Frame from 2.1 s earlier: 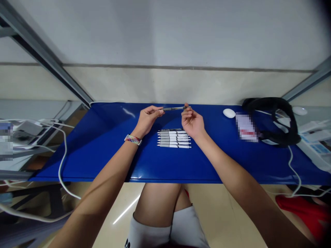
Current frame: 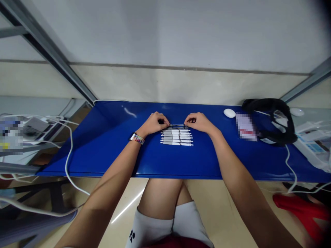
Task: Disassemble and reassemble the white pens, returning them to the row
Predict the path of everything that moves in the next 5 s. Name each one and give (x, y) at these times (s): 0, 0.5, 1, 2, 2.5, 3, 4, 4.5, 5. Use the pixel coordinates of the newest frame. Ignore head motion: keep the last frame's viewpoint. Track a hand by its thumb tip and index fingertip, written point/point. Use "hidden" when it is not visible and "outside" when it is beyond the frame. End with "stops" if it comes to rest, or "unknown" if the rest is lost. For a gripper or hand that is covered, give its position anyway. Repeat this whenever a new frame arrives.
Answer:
white pen with gray grip: (177, 144) (177, 144) (177, 144) (178, 144) (178, 144) (176, 143) (178, 121) (176, 114) (177, 116)
left hand: (168, 125)/(169, 127) (169, 125)/(169, 127) (169, 114)/(171, 116) (197, 170)/(202, 148) (175, 152)/(181, 145) (175, 155)/(176, 153) (170, 123)/(172, 122) (171, 117)/(169, 116) (171, 118)/(169, 119)
right hand: (186, 124)/(185, 126) (187, 125)/(185, 126) (187, 117)/(184, 117) (177, 158)/(159, 142) (180, 183)/(176, 199) (189, 152)/(184, 144) (187, 121)/(188, 120) (187, 114)/(187, 114) (186, 115)/(186, 114)

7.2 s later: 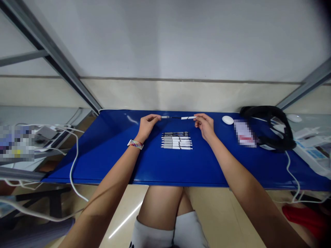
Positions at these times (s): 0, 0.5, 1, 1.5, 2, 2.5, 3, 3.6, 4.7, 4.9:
left hand: (161, 117)/(161, 118) (160, 117)/(160, 119) (160, 116)/(160, 121) (161, 116)/(161, 123) (164, 117)/(162, 127) (166, 122)/(165, 117) (167, 122)/(167, 114) (168, 122)/(166, 114) (166, 120)/(165, 117) (167, 120)/(166, 118)
right hand: (195, 118)/(195, 116) (199, 117)/(198, 116) (199, 117)/(199, 116) (198, 117)/(197, 116) (186, 121)/(186, 120) (186, 122)/(187, 120) (186, 122)/(186, 120) (186, 122)/(186, 120) (190, 117)/(185, 116) (191, 116)/(187, 115)

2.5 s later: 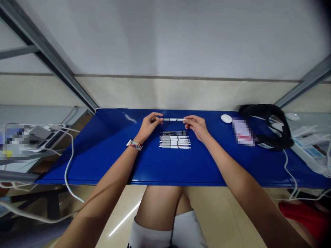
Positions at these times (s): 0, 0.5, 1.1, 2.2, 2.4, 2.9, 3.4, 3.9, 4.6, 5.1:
right hand: (185, 121)/(185, 119) (185, 121)/(185, 119) (185, 121)/(185, 119) (188, 115)/(184, 114) (190, 115)/(185, 114) stops

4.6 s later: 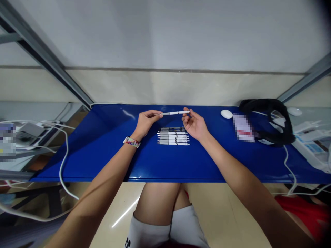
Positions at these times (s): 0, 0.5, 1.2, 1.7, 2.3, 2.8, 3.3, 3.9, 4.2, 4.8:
white pen with gray grip: (175, 113) (175, 113) (176, 113) (176, 113) (175, 113) (176, 113) (174, 119) (174, 126) (174, 127) (173, 130)
left hand: (164, 116)/(162, 113) (164, 116)/(163, 114) (165, 116)/(163, 114) (165, 116)/(163, 114) (165, 116)/(163, 114) (165, 117)/(163, 114) (163, 118)/(163, 117) (162, 126)/(163, 127) (162, 126)/(163, 128) (162, 129)/(162, 131)
right hand: (188, 108)/(186, 108) (189, 109)/(186, 108) (189, 110)/(187, 109) (189, 110)/(188, 109) (189, 110)/(188, 108) (190, 109)/(188, 108) (185, 119)/(183, 118) (185, 125)/(182, 126) (184, 125)/(182, 127) (184, 128)/(182, 129)

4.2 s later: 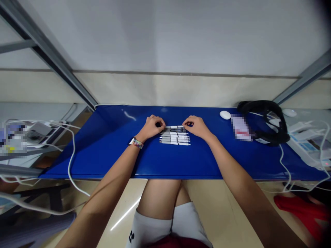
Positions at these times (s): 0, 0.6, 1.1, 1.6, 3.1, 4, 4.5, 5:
white pen with gray grip: (175, 143) (175, 143) (175, 143) (175, 143) (174, 123) (173, 118) stops
left hand: (164, 126)/(165, 128) (164, 128)/(164, 130) (165, 128)/(164, 132) (165, 126)/(163, 132) (165, 116)/(167, 124) (165, 118)/(164, 121) (165, 118)/(162, 124) (166, 118)/(163, 121)
right hand: (185, 125)/(183, 127) (185, 128)/(183, 129) (185, 129)/(183, 131) (185, 129)/(183, 129) (178, 126)/(179, 125) (184, 117)/(184, 116) stops

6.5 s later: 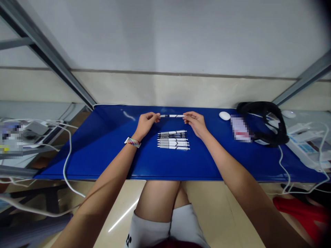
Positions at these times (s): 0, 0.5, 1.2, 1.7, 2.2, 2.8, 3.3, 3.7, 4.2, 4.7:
left hand: (161, 115)/(160, 120) (160, 116)/(160, 114) (159, 115)/(159, 115) (158, 113)/(158, 117) (157, 111)/(157, 119) (156, 111)/(157, 118) (160, 112)/(158, 125) (160, 112)/(155, 126) (164, 117)/(163, 112) (162, 117)/(163, 110)
right hand: (184, 117)/(184, 115) (188, 115)/(188, 114) (190, 115)/(190, 114) (192, 114)/(191, 113) (193, 113)/(194, 112) (193, 113)/(193, 112) (183, 118)/(183, 116) stops

